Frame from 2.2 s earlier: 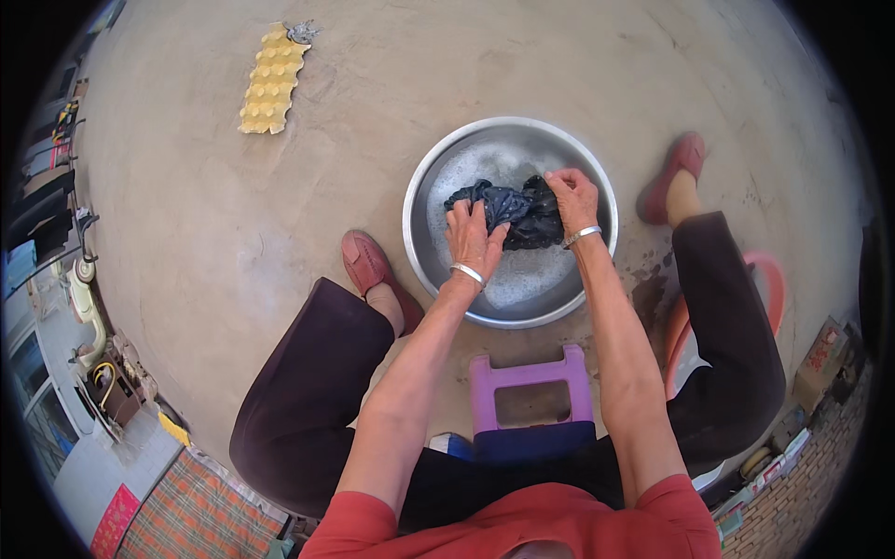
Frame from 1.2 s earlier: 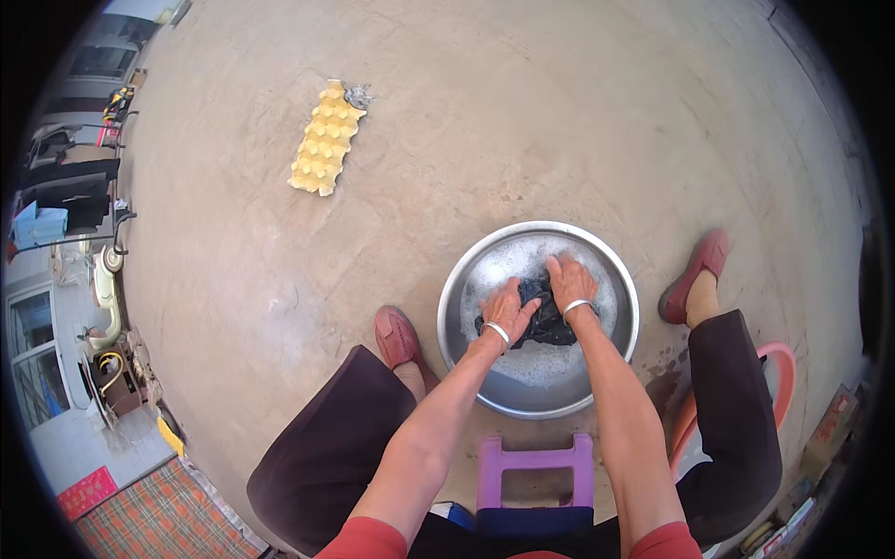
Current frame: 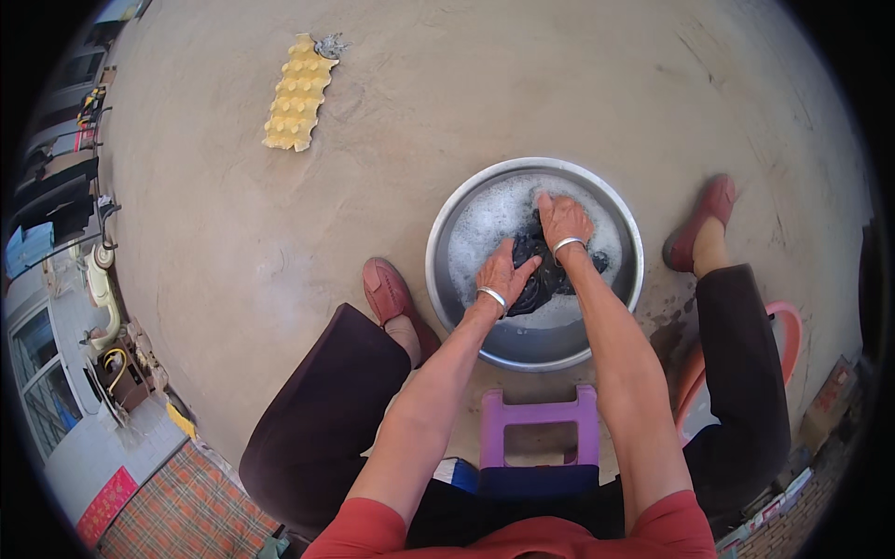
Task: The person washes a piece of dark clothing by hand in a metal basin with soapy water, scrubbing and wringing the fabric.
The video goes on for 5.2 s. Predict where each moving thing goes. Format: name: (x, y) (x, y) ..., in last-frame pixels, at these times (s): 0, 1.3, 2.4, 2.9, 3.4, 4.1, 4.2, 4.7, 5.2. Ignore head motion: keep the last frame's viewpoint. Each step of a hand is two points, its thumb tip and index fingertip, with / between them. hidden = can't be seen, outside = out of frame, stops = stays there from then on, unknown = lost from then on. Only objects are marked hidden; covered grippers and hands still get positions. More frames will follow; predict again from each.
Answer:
dark wet garment: (543, 268) (529, 255) (514, 289) (550, 291) (536, 293) (537, 277) (541, 279) (537, 287) (545, 277)
left hand: (538, 264)/(514, 251) (499, 231)/(496, 233) (502, 273)/(468, 264) (546, 308)/(534, 274) (533, 313)/(501, 284) (534, 323)/(534, 282) (535, 331)/(528, 278) (526, 290)/(517, 261) (543, 301)/(550, 274)
right hand: (544, 196)/(553, 210) (573, 187)/(564, 211) (497, 251)/(503, 220) (565, 285)/(572, 260) (523, 281)/(535, 263) (545, 272)/(574, 236) (538, 299)/(559, 258) (528, 258)/(538, 256) (555, 238)/(573, 231)

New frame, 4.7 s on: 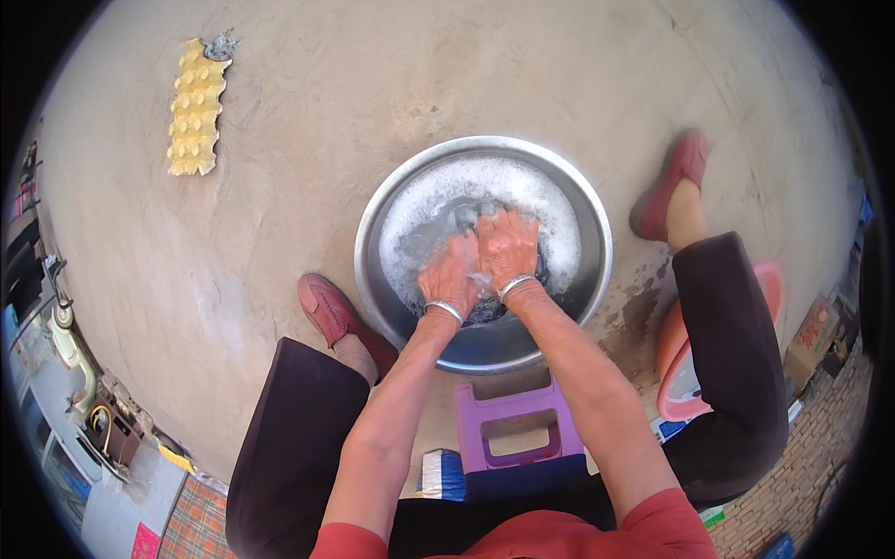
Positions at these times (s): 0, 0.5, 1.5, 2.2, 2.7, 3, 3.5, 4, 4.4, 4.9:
left hand: (475, 278)/(459, 247) (496, 291)/(499, 263) (489, 263)/(443, 235) (487, 306)/(446, 255) (481, 260)/(452, 242) (492, 305)/(491, 271) (476, 299)/(457, 264) (485, 258)/(449, 226) (497, 326)/(482, 268) (476, 293)/(439, 253)
right hand: (471, 244)/(481, 238) (498, 219)/(518, 204) (466, 214)/(479, 225) (480, 286)/(494, 246) (481, 211)/(490, 214) (522, 215)/(525, 219) (482, 290)/(486, 258) (484, 203)/(492, 213) (495, 279)/(522, 233) (466, 264)/(477, 245)

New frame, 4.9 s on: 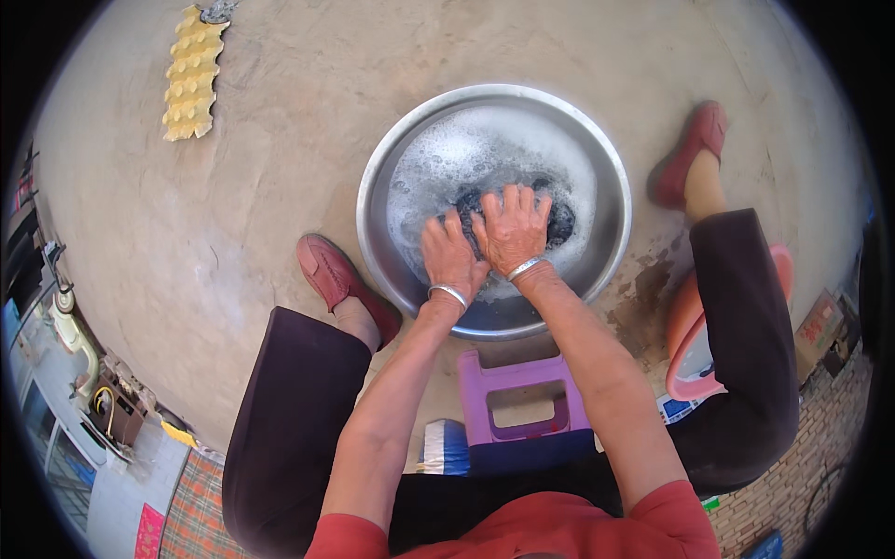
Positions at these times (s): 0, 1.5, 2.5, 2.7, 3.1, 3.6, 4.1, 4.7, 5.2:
dark wet garment: (501, 217) (497, 203) (499, 231) (488, 215) (510, 224) (483, 230) (506, 200) (501, 228) (502, 217)
left hand: (484, 254)/(446, 210) (490, 196)/(460, 168) (494, 230)/(464, 201) (491, 202)/(450, 177) (504, 274)/(509, 241) (489, 258)/(455, 214) (503, 242)/(492, 199) (489, 261)/(445, 220) (490, 213)/(458, 197)
right hand: (475, 222)/(487, 202) (499, 142)/(504, 152) (486, 195)/(500, 191) (491, 149)/(498, 165) (542, 201)/(569, 174) (472, 235)/(478, 210) (527, 138)/(526, 148) (488, 244)/(499, 211) (490, 146)/(503, 152)

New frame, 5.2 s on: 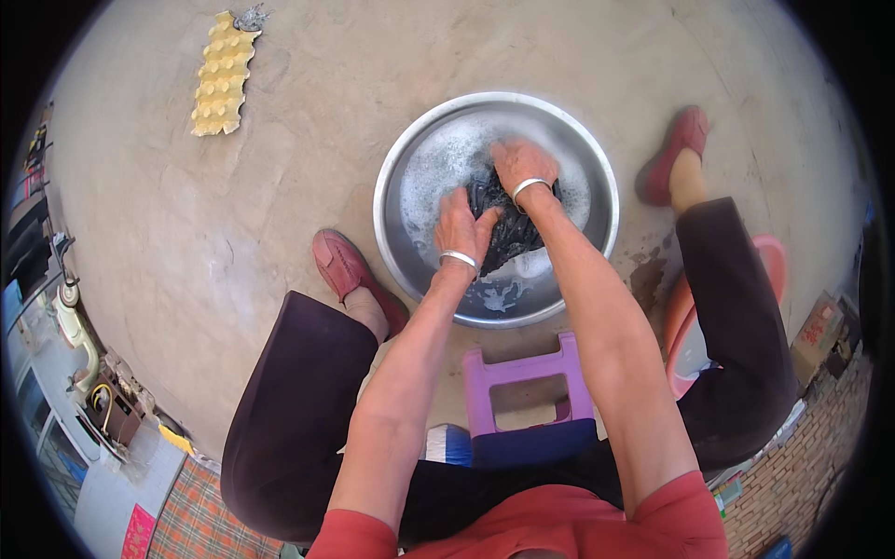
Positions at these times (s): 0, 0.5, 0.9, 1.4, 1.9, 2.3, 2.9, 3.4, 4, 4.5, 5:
dark wet garment: (508, 218) (502, 228) (506, 217) (510, 200) (500, 219) (503, 234) (506, 217) (521, 223) (505, 250) (494, 245) (491, 239)
left hand: (497, 214)/(468, 199) (493, 278)/(477, 223) (489, 252)/(466, 221) (492, 245)/(491, 214) (489, 267)/(456, 203) (497, 232)/(461, 203) (469, 231)/(456, 220) (469, 244)/(462, 237) (383, 289)/(383, 244) (384, 263)/(393, 221) (381, 271)/(382, 213)
right hand: (497, 154)/(509, 161) (512, 236)/(528, 195) (478, 207)/(484, 193) (536, 150)/(538, 151) (494, 252)/(497, 205) (497, 209)/(498, 196) (536, 230)/(572, 197) (526, 234)/(533, 236) (582, 239)/(585, 226) (560, 244)/(572, 226) (472, 262)/(482, 246)

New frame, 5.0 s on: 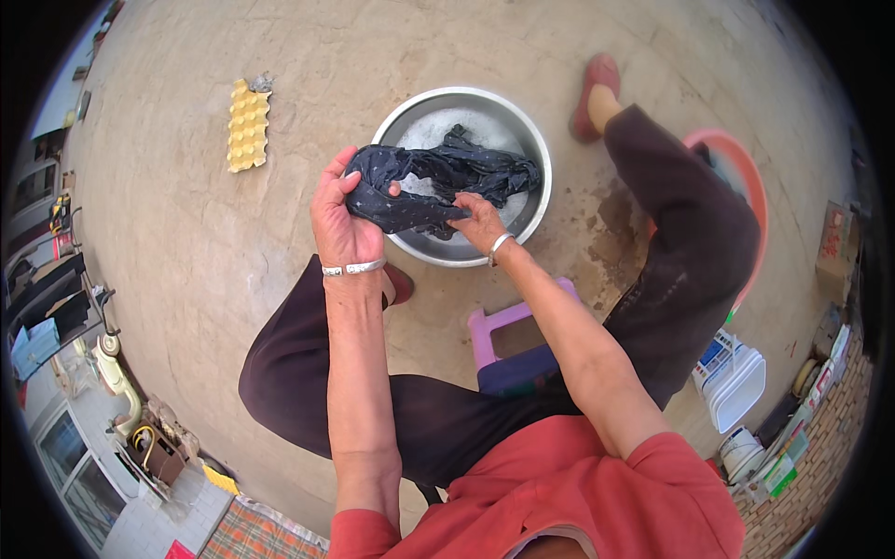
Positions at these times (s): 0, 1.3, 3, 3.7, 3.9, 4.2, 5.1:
dark wet garment: (441, 180) (438, 178) (425, 199) (449, 181) (433, 179) (452, 177) (447, 175)
left hand: (352, 177)/(351, 152) (432, 201)/(444, 205) (424, 185)/(471, 172) (479, 195)/(490, 185) (459, 181)/(477, 178) (481, 182)/(488, 172) (479, 178)/(490, 174)
right hand: (448, 221)/(452, 208) (480, 160)/(480, 160) (467, 222)/(471, 214) (472, 174)/(481, 174) (454, 181)/(465, 180) (482, 149)/(493, 155) (482, 146)/(494, 153)

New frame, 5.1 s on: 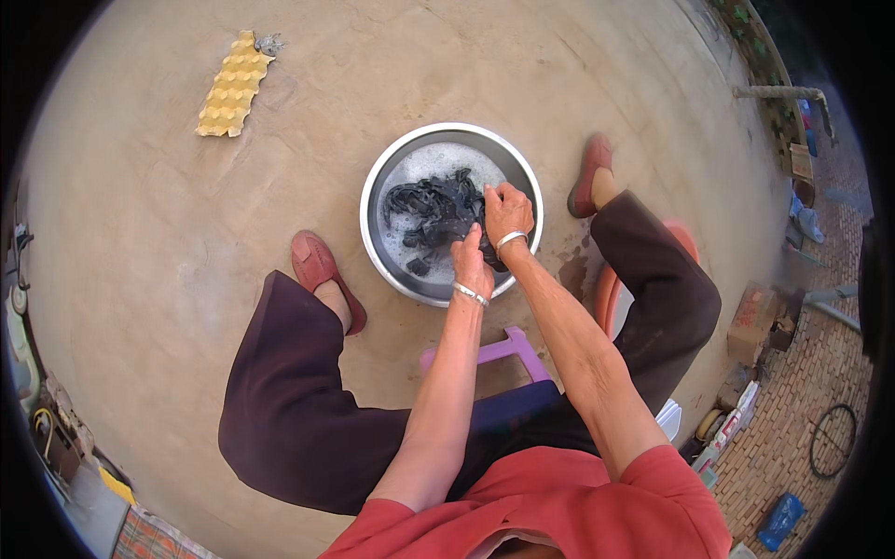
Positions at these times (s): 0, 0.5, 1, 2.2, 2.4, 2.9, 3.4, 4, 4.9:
left hand: (473, 223)/(483, 222) (461, 226)/(468, 228) (454, 223)/(463, 228) (475, 219)/(478, 217) (466, 213)/(470, 209) (453, 214)/(478, 213) (479, 226)/(469, 215) (455, 219)/(457, 221) (464, 229)/(462, 228)
right hand: (487, 194)/(493, 204) (464, 221)/(479, 226) (460, 238)/(469, 248) (501, 186)/(509, 196) (518, 215)/(525, 214) (504, 246)/(492, 214) (481, 208)/(497, 214) (462, 228)/(476, 231) (462, 246)/(475, 251)

